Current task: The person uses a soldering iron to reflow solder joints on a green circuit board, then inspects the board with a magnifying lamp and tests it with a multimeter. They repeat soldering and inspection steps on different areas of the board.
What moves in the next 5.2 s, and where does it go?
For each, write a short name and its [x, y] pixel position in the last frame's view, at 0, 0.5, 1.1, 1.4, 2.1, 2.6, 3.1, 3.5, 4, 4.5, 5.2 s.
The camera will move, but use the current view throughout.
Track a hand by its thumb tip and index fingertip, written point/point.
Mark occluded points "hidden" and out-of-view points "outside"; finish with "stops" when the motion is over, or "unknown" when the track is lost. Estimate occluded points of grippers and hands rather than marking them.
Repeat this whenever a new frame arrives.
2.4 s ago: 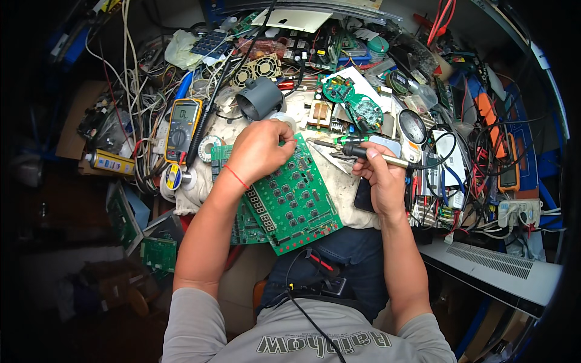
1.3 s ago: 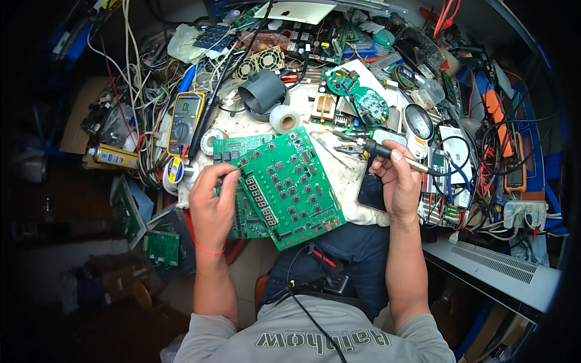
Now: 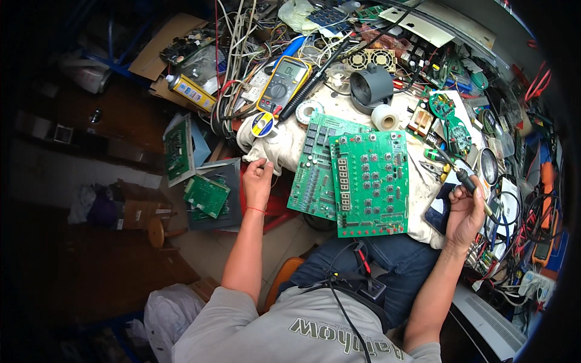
soldering iron: [466, 181] [468, 183] [470, 185] [448, 184] [445, 184] [438, 192] [428, 191] [422, 204] [476, 204] [435, 207] [464, 166]
thin solder wire: hidden hidden hidden hidden hidden [276, 210] [343, 187] [367, 209] [410, 214] [392, 216] [379, 172]
left hand: [269, 164]/[267, 163] [230, 134]/[231, 135] [247, 117]/[258, 120] [307, 177]/[311, 177] [224, 199]/[229, 199] [289, 236]/[301, 242] [370, 194]/[380, 217] [319, 170]/[353, 189] [223, 177]/[249, 189] [293, 259]/[296, 258] [373, 170]/[371, 168]
right hand: [480, 189]/[471, 173] [480, 189]/[471, 174] [483, 191]/[474, 174] [467, 199]/[455, 173] [462, 200]/[450, 176] [448, 215]/[449, 185] [398, 243]/[418, 208] [400, 225]/[411, 225] [453, 222]/[462, 225] [417, 229]/[424, 225] [456, 191]/[463, 184]

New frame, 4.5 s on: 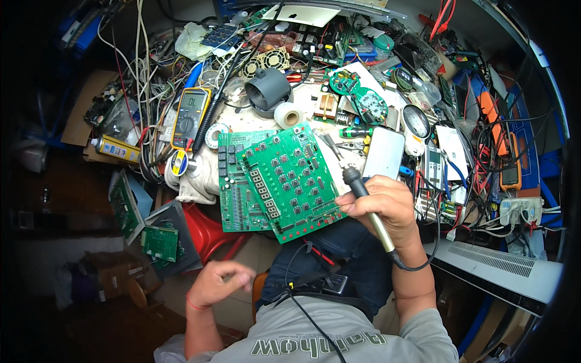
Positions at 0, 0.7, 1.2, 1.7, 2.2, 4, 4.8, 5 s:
soldering iron: [357, 185] [374, 134] [370, 134] [360, 140] [356, 143] [352, 144] [393, 133] [394, 134]
thin solder wire: [313, 210] [290, 172] [299, 137] [302, 137] [304, 137] [304, 138] [219, 232] [223, 242]
left hand: [247, 278]/[251, 276] [283, 171]/[282, 171] [291, 142]/[289, 138] [294, 142]/[292, 140] [294, 142]/[291, 140] [297, 141]/[294, 139] [213, 241]/[213, 243] [219, 240]/[216, 243]
right hand: [346, 213]/[350, 207] [372, 162]/[379, 152] [387, 131]/[366, 121] [370, 136]/[359, 131] [364, 138]/[353, 133] [360, 141]/[350, 135] [406, 131]/[389, 119] [406, 131]/[390, 119]

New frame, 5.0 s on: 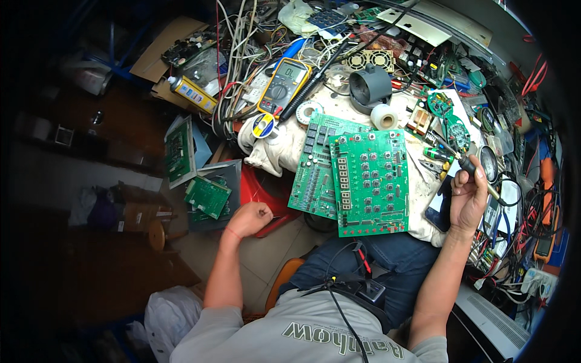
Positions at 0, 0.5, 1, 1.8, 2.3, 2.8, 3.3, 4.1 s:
soldering iron: [469, 168] [469, 169] [467, 170] [464, 168] [459, 169] [415, 164] [418, 166] [449, 164]
thin solder wire: [274, 216] hidden hidden hidden hidden [379, 165] [383, 171] [392, 146]
left hand: [271, 213]/[267, 215] [277, 169]/[273, 168] [273, 224]/[275, 232] [277, 172]/[274, 173] [253, 175]/[266, 177] [351, 155]/[367, 154] [363, 169]/[369, 170] [385, 150]/[387, 143]
right hand: [481, 170]/[470, 153] [480, 170]/[468, 155] [478, 172]/[467, 155] [476, 170]/[465, 155] [469, 173]/[459, 156] [393, 192]/[405, 170] [397, 177]/[409, 172] [459, 167]/[453, 147]

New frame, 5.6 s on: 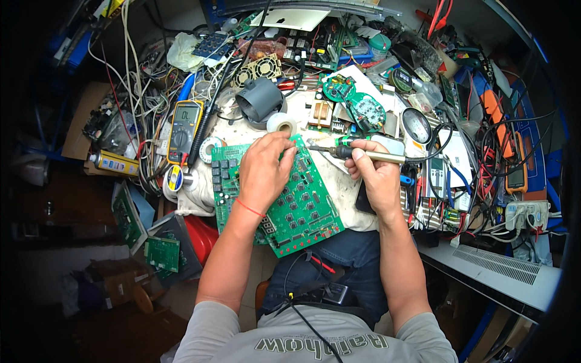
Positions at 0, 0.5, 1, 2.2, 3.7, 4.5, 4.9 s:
soldering iron: [348, 152] hidden hidden [358, 147] [448, 59] [430, 60] [430, 60]

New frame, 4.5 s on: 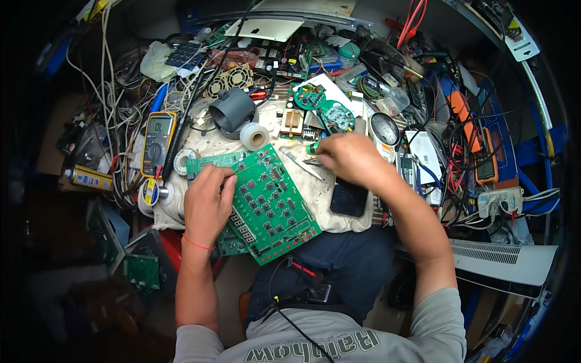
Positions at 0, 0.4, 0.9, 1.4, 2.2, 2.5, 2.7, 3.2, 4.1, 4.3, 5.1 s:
thin solder wire: hidden hidden hidden hidden [235, 179] [234, 180] hidden hidden [286, 146] [284, 148] [282, 152]
blue-handled wire cutters: [424, 171] [424, 171] [424, 171] [329, 201] [256, 196] [254, 199] [256, 204] [252, 225] [305, 162] stops
left hand: [233, 180]/[231, 177] [224, 185]/[223, 180] [227, 182]/[226, 177] [231, 181]/[229, 178] [229, 181]/[227, 180] [231, 184]/[228, 181] [236, 174]/[231, 170] [245, 170]/[254, 176] [280, 150]/[283, 142] [280, 152]/[282, 147] [280, 156]/[282, 154]
right hand: [323, 156]/[325, 151] [329, 160]/[332, 148] [415, 193]/[429, 165] [336, 208]/[319, 194] [253, 209]/[249, 202] [249, 209]/[249, 200] [251, 211]/[251, 203] [250, 232]/[250, 221] [304, 174]/[308, 141] [304, 172]/[305, 145] [301, 171]/[300, 150]

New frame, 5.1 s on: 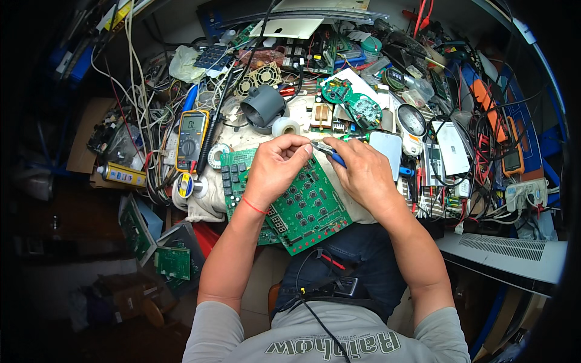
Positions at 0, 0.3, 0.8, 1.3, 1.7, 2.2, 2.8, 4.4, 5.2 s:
soldering iron: [421, 57] [421, 57] [421, 57] [421, 57] [421, 57] [421, 57] [431, 53] [393, 123] [379, 133]
thin solder wire: [312, 143] [312, 143] [311, 138] hidden hidden hidden [278, 162] hidden hidden
blue-handled wire cutters: [331, 154] [331, 155] [334, 151] [399, 157] [463, 171] [450, 162] stops
left hand: [311, 147]/[312, 146] [308, 146]/[311, 147] [305, 141]/[308, 141] [290, 141]/[294, 139] [276, 147]/[277, 141] [264, 160]/[263, 159] [267, 171]/[264, 167] [280, 164]/[274, 153] [255, 216]/[250, 204]
right hand: [331, 163]/[330, 141] [325, 161]/[325, 147] [331, 141]/[329, 136] [388, 158]/[387, 149] [452, 175]/[466, 162] [439, 124]/[447, 113] [444, 56]/[436, 55] [434, 135]/[403, 121] [400, 146]/[388, 131]

